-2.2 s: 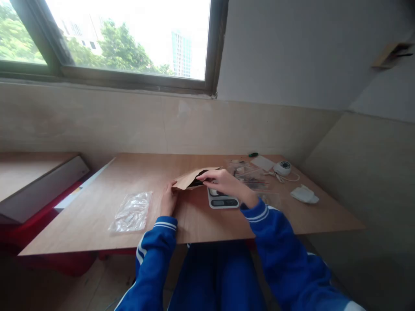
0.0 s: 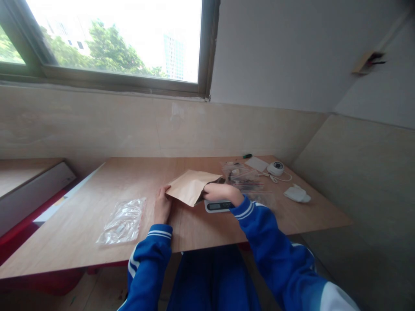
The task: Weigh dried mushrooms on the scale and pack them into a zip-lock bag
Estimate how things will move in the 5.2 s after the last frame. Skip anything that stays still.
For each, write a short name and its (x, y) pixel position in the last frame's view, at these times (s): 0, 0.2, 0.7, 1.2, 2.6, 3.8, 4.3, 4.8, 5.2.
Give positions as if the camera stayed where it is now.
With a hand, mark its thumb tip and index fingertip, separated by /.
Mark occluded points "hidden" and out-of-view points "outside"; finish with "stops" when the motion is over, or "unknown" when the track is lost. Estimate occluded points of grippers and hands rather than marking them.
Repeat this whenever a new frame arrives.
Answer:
brown kraft paper pouch: (191, 186) (193, 191) (193, 193) (185, 185) (179, 173) (178, 172) (176, 172) (173, 172) (170, 172)

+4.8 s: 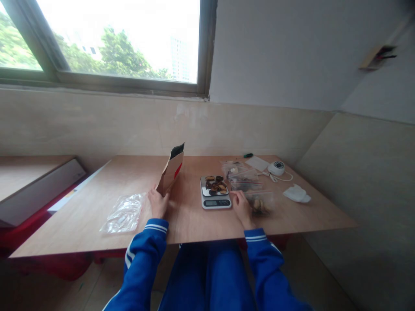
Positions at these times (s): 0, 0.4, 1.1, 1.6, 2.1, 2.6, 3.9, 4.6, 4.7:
clear zip-lock bag: (124, 213) (124, 213) (126, 211) (174, 193) (197, 203) (194, 194) stops
right hand: (236, 197)/(230, 193) (224, 194)/(219, 186) (168, 209)/(165, 199) (180, 206)/(177, 205) (200, 203)/(200, 205) (222, 189)/(220, 182) (221, 184)/(216, 183) (222, 177)/(220, 178) (217, 171)/(215, 173)

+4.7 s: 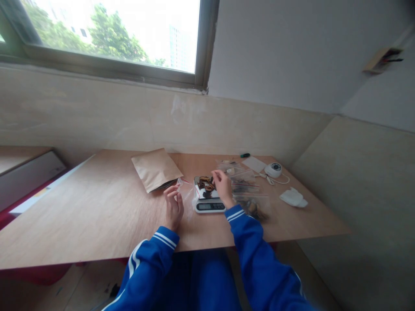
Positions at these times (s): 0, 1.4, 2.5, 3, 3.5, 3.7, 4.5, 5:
dried mushroom slices: (206, 186) (206, 186) (206, 184) (207, 183) (201, 184) (188, 193) (183, 200) (183, 200)
right hand: (212, 173)/(210, 175) (228, 193)/(225, 193) (205, 196)/(209, 183) (212, 190)/(208, 189) (202, 182)/(200, 179) (190, 186)/(187, 181) (215, 188)/(213, 188) (215, 179)/(215, 186)

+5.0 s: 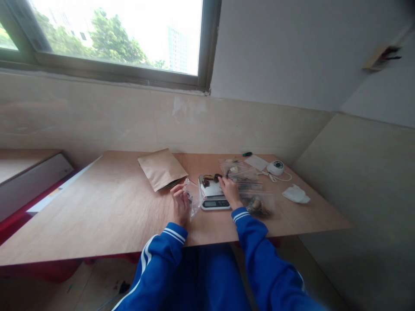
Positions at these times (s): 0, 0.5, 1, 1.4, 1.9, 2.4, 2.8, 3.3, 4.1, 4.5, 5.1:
right hand: (220, 178)/(219, 184) (197, 169)/(192, 181) (201, 183)/(202, 174) (205, 183)/(206, 180) (206, 177)/(203, 180) (198, 174)/(194, 175) (218, 179)/(213, 177) (198, 177)/(194, 175) (215, 184)/(212, 183) (202, 181)/(198, 178) (190, 199)/(196, 186)

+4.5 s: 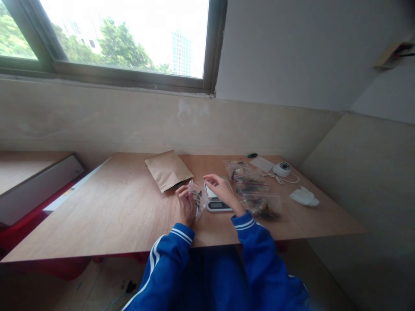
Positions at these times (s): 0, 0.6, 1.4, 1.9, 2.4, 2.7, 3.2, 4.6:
clear zip-lock bag: (197, 200) (196, 197) (205, 207) (207, 208) (209, 212) (209, 214) (200, 217) (207, 213)
dried mushroom slices: (197, 202) (194, 199) (200, 210) (203, 212) (205, 215) (206, 217) (199, 222) (206, 216)
left hand: (190, 195)/(190, 192) (188, 197)/(187, 195) (187, 194)/(187, 196) (186, 195)/(186, 196) (193, 198)/(192, 198) (191, 201)/(191, 201) (181, 200)/(182, 202) (192, 200)/(191, 203)
right hand: (208, 182)/(205, 179) (197, 200)/(203, 187) (218, 198)/(220, 202) (224, 202)/(219, 202) (229, 206)/(223, 207) (227, 210)/(224, 208) (219, 220)/(213, 215) (229, 204)/(226, 202)

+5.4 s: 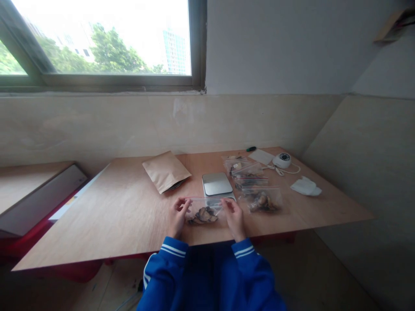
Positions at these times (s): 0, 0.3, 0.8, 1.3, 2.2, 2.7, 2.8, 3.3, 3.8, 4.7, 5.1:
left hand: (190, 200)/(189, 202) (190, 200)/(189, 203) (190, 201)/(189, 203) (191, 201)/(190, 201) (192, 202)/(190, 202) (194, 203)/(194, 204) (195, 203)/(194, 204) (195, 203)/(195, 204) (196, 205)/(196, 205) stops
right hand: (223, 201)/(221, 201) (223, 201)/(221, 201) (223, 201)/(223, 201) (225, 201)/(223, 200) (219, 202)/(217, 201) (219, 202)/(217, 202) (219, 202)/(217, 202) (215, 205)/(215, 206) (214, 206)/(213, 208) (203, 207)/(203, 206) (203, 207)/(204, 208)

